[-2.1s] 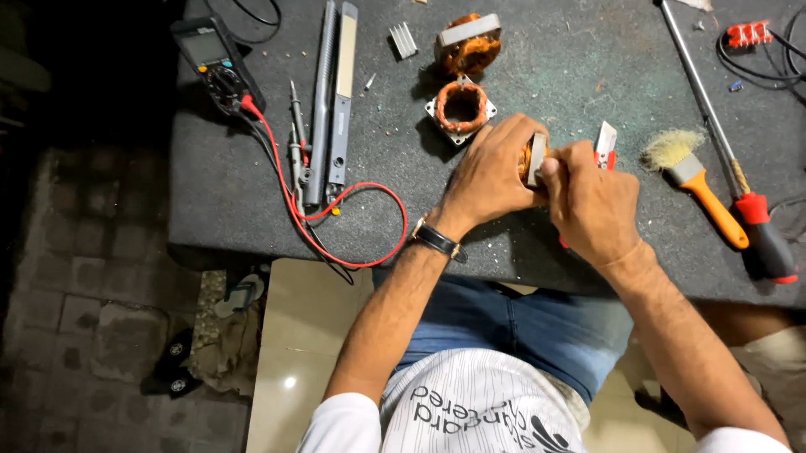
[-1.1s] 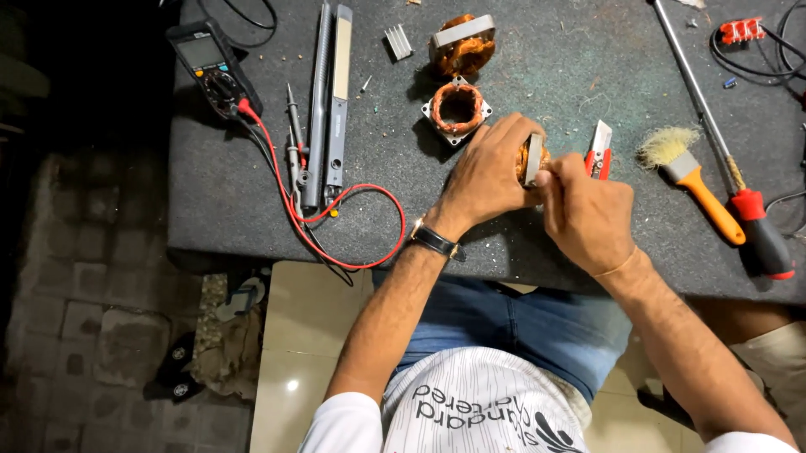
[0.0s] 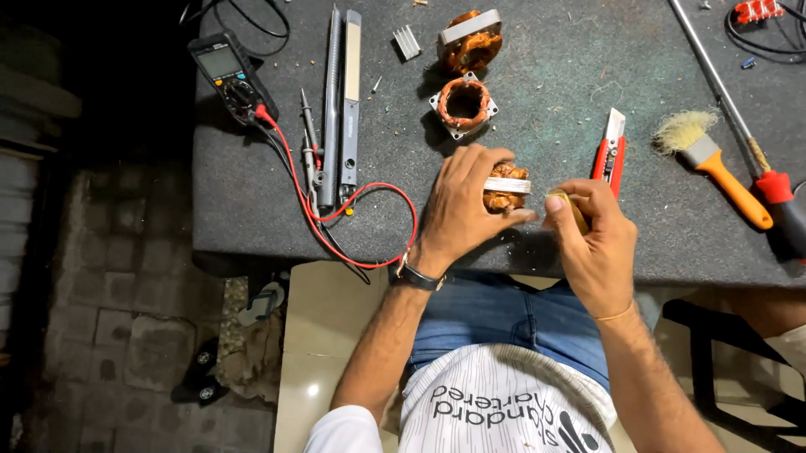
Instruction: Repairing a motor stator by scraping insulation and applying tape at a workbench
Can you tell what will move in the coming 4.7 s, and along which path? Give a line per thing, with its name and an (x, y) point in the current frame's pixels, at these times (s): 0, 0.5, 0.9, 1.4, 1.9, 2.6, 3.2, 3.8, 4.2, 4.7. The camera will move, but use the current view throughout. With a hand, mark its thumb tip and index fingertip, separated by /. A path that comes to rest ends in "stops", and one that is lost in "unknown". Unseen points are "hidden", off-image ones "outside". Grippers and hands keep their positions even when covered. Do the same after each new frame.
copper-wound motor stator with grey steel core: (506, 186) (505, 200) (505, 208) (517, 211) stops
folded yellowish piece of sandpaper: (568, 209) (554, 214) (554, 235) (558, 225) (559, 226) (560, 224) (555, 236) (553, 240) (559, 231) (552, 234)
right hand: (553, 196)/(555, 190) (558, 221)/(552, 190) (531, 224)/(533, 212) (535, 207)/(540, 203) (536, 207)/(539, 204) (537, 207)/(542, 207) (531, 223)/(535, 225) (532, 218)/(537, 218) (539, 209)/(543, 212) (530, 215)/(536, 218)

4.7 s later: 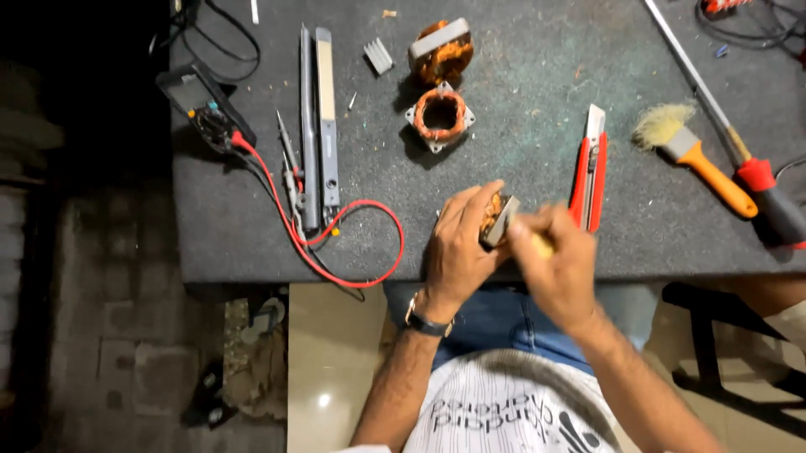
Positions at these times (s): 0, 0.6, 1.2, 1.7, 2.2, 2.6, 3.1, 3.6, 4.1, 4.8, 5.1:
folded yellowish piece of sandpaper: (539, 244) (537, 253) (563, 214) (548, 223) (538, 227) (534, 237) (533, 241) (537, 242) (531, 244) (538, 237) (539, 229)
right hand: (515, 227)/(522, 229) (512, 240)/(518, 238) (577, 196)/(563, 195) (527, 218)/(524, 210) (524, 215)/(519, 208) (519, 228)/(517, 221) (522, 231)/(518, 226) (531, 232)/(520, 225) (527, 236)/(516, 230) (529, 230)/(516, 220) (527, 221)/(518, 210)

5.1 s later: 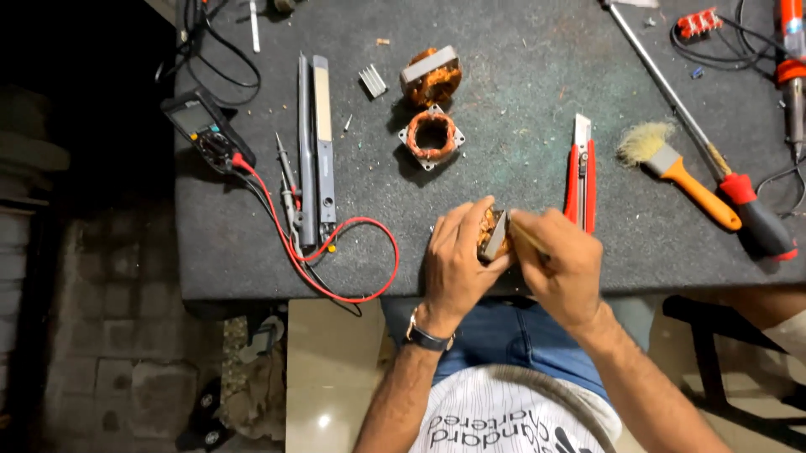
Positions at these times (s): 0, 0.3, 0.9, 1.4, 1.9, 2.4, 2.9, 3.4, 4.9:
copper-wound motor stator with grey steel core: (494, 234) (494, 232) (493, 233) (492, 233) (493, 233) (495, 234) (496, 233) (497, 234) (506, 171)
folded yellowish piece of sandpaper: (529, 239) (509, 247) (521, 251) (524, 249) (527, 248) (533, 246) (533, 242) (538, 245) (652, 131)
left hand: (509, 245)/(490, 196) (513, 239)/(492, 196) (512, 239)/(489, 196) (508, 240)/(489, 195) (507, 244)/(489, 195) (513, 242)/(491, 198) (515, 239)/(490, 196) (511, 245)/(492, 197) (514, 148)/(511, 149)
right hand: (517, 232)/(508, 221) (506, 250)/(500, 236) (510, 239)/(505, 227) (514, 240)/(508, 228) (513, 233)/(509, 222) (514, 230)/(510, 219) (515, 224)/(509, 217) (517, 227)/(512, 224) (666, 122)/(654, 114)

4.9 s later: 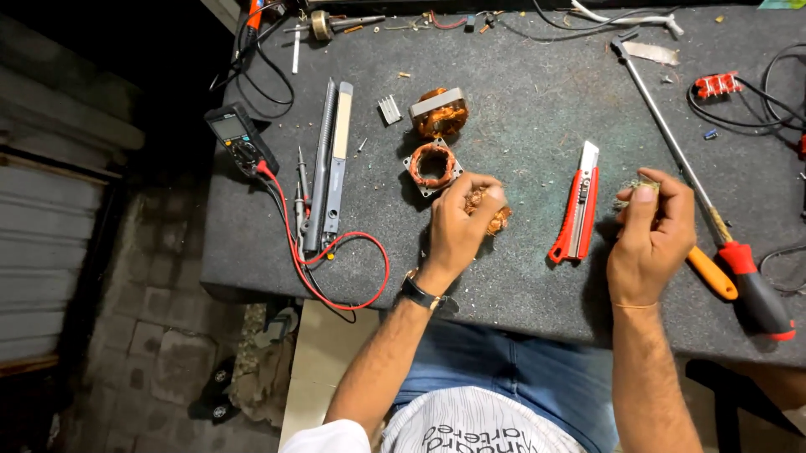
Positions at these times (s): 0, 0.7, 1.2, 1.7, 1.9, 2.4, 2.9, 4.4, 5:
copper-wound motor stator with grey steel core: (489, 211) (508, 196) (520, 186) stops
folded yellowish piece of sandpaper: (636, 193) (615, 197) (602, 154) (571, 176) (570, 175) (568, 179) (562, 183) (558, 191) (557, 199)
left hand: (497, 192)/(498, 191) (531, 223)/(510, 162) (533, 214)/(526, 156) (524, 212)/(527, 157) (525, 212)/(528, 157) (526, 214)/(530, 160) (526, 211)/(528, 159) (533, 207)/(528, 160) (534, 206)/(527, 158)
right hand: (648, 186)/(642, 176) (625, 188)/(619, 183) (578, 135)/(578, 142) (545, 162)/(548, 170) (547, 160)/(550, 166) (544, 166)/(547, 173) (538, 169)/(545, 175) (534, 180)/(548, 192) (535, 184)/(548, 199)

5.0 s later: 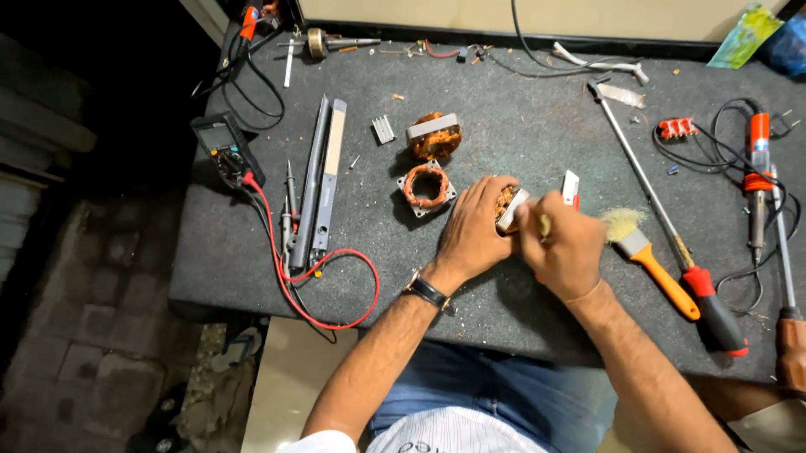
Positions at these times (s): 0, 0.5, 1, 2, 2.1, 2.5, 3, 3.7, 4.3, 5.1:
folded yellowish piece of sandpaper: (544, 225) (535, 230) (545, 224) (561, 208) (557, 208) (554, 215) (550, 216) (550, 217) (553, 213) (545, 221)
right hand: (524, 211)/(536, 225) (516, 216)/(529, 230) (524, 210)/(540, 225) (539, 196)/(538, 188) (536, 196)/(535, 188) (534, 199)/(534, 192) (535, 199)/(534, 200) (534, 200)/(535, 200) (535, 196)/(539, 195) (531, 206)/(535, 210)

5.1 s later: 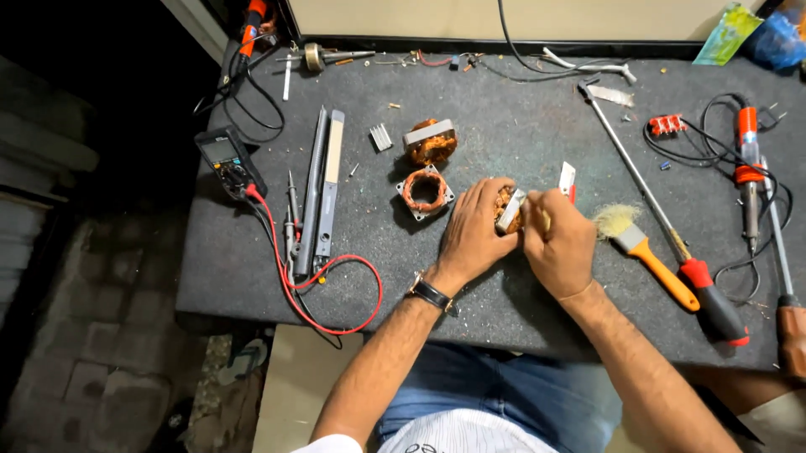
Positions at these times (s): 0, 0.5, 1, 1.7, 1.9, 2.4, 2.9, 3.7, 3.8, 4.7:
folded yellowish piece of sandpaper: (543, 219) (541, 221) (544, 220) (537, 230) (531, 233) (537, 230) (542, 221) (538, 228) (533, 239) (529, 246)
left hand: (520, 236)/(513, 186) (519, 232)/(512, 185) (521, 234)/(513, 185) (516, 231)/(512, 184) (517, 227)/(509, 183) (516, 233)/(511, 184) (514, 233)/(510, 183) (522, 232)/(513, 185) (517, 226)/(511, 184) (517, 220)/(510, 184)
right hand: (528, 204)/(532, 209) (526, 205)/(528, 210) (527, 207)/(530, 208) (519, 217)/(522, 218) (518, 216)/(525, 232) (522, 216)/(523, 220) (526, 209)/(530, 217) (522, 212)/(527, 222) (516, 223)/(517, 232) (519, 228)/(516, 237)

